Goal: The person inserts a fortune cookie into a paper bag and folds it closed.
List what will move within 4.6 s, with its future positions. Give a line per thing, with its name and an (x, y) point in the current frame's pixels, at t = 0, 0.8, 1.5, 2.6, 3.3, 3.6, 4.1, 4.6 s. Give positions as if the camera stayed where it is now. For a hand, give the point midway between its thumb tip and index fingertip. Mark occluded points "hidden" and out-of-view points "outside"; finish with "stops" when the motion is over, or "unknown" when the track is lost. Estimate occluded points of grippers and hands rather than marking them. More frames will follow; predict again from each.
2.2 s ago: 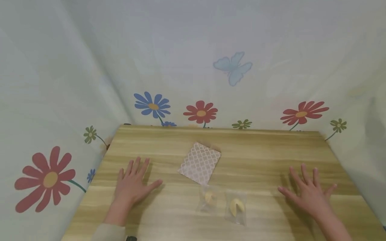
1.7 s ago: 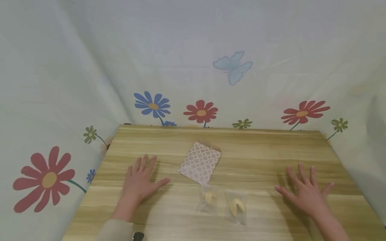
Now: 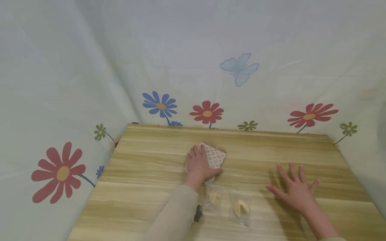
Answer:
patterned paper bag: (209, 160) (209, 161) (202, 163) (200, 161) (195, 162) (193, 161) (191, 162) (190, 163)
fortune cookie in clear wrapper: (215, 199) (215, 199) (215, 199) (215, 199) (215, 199) (215, 199) (212, 196) (206, 200)
left hand: (208, 156) (205, 158) (197, 161) (197, 158) (192, 159) (190, 158) (188, 159) (186, 160)
right hand: (267, 173) (261, 173) (254, 174) (238, 174) (215, 184) (212, 186) (210, 192) (207, 189)

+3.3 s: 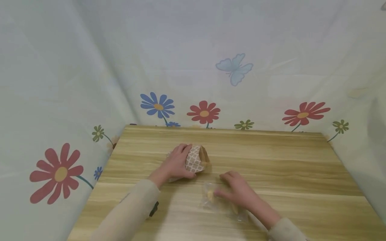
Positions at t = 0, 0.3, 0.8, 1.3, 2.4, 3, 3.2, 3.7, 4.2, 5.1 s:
patterned paper bag: (193, 161) (191, 160) (189, 161) (188, 162) (195, 166) (196, 166) (196, 167) (198, 168) (202, 169) (204, 165)
fortune cookie in clear wrapper: (210, 195) (210, 195) (210, 194) (204, 197) (217, 157) (214, 166) (214, 167) (213, 166) (213, 166) hidden
left hand: (190, 158) (188, 158) (186, 159) (184, 160) (192, 164) (194, 164) (195, 165) (197, 166) (201, 167) (203, 162)
right hand: (213, 182) (210, 184) (207, 190) (205, 187) (221, 149) (215, 153) (214, 153) (213, 152) (211, 153) (214, 160)

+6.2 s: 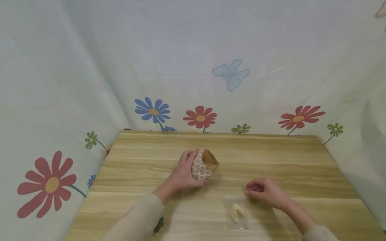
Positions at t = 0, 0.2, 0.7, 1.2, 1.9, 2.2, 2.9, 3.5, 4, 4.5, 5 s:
fortune cookie in clear wrapper: (237, 212) (237, 212) (236, 212) (235, 212) (235, 205) (239, 182) (222, 158) (220, 166) stops
left hand: (198, 164) (199, 163) (200, 164) (200, 165) (199, 166) (200, 166) (200, 167) (201, 167) (202, 167) (204, 168) (206, 168)
right hand: (240, 188) (239, 195) (234, 198) (226, 198) (230, 189) (236, 168) (223, 147) (219, 154) (219, 158) (214, 155) (215, 156)

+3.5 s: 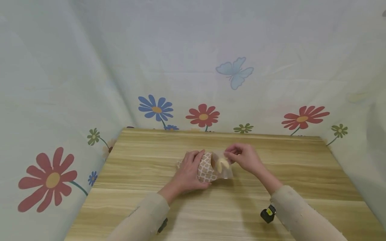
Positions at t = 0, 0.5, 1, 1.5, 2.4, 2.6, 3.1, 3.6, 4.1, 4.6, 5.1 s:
patterned paper bag: (203, 169) (204, 170) (206, 170) (207, 170) (209, 171) (209, 171) (209, 171) stops
right hand: (221, 153) (221, 156) (216, 154) (217, 155) (214, 159) (215, 165) (225, 159) (222, 164) (222, 160) (223, 163) (219, 171)

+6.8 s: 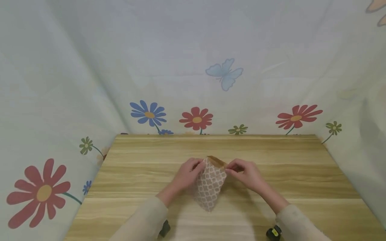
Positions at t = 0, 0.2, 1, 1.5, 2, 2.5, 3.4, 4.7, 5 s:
patterned paper bag: (210, 183) (210, 184) (213, 183) (216, 182) (218, 184) (219, 184) (221, 185) stops
right hand: (221, 169) (222, 167) (224, 166) (227, 164) (227, 164) (229, 164) (227, 163) (229, 164) (229, 166)

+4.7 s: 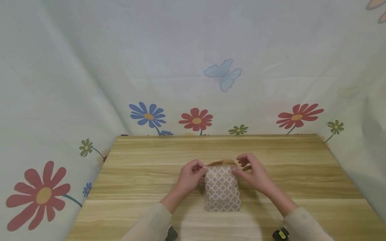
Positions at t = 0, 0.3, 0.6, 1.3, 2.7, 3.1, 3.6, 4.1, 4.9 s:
patterned paper bag: (222, 187) (223, 188) (223, 187) (222, 187) (226, 190) (224, 191) (225, 193) (224, 195) (223, 196)
left hand: (203, 168) (204, 168) (203, 168) (203, 165) (208, 167) (208, 167) (212, 168) stops
right hand: (229, 164) (229, 167) (230, 167) (229, 165) (228, 163) (225, 169) (224, 171) (220, 173) (219, 173)

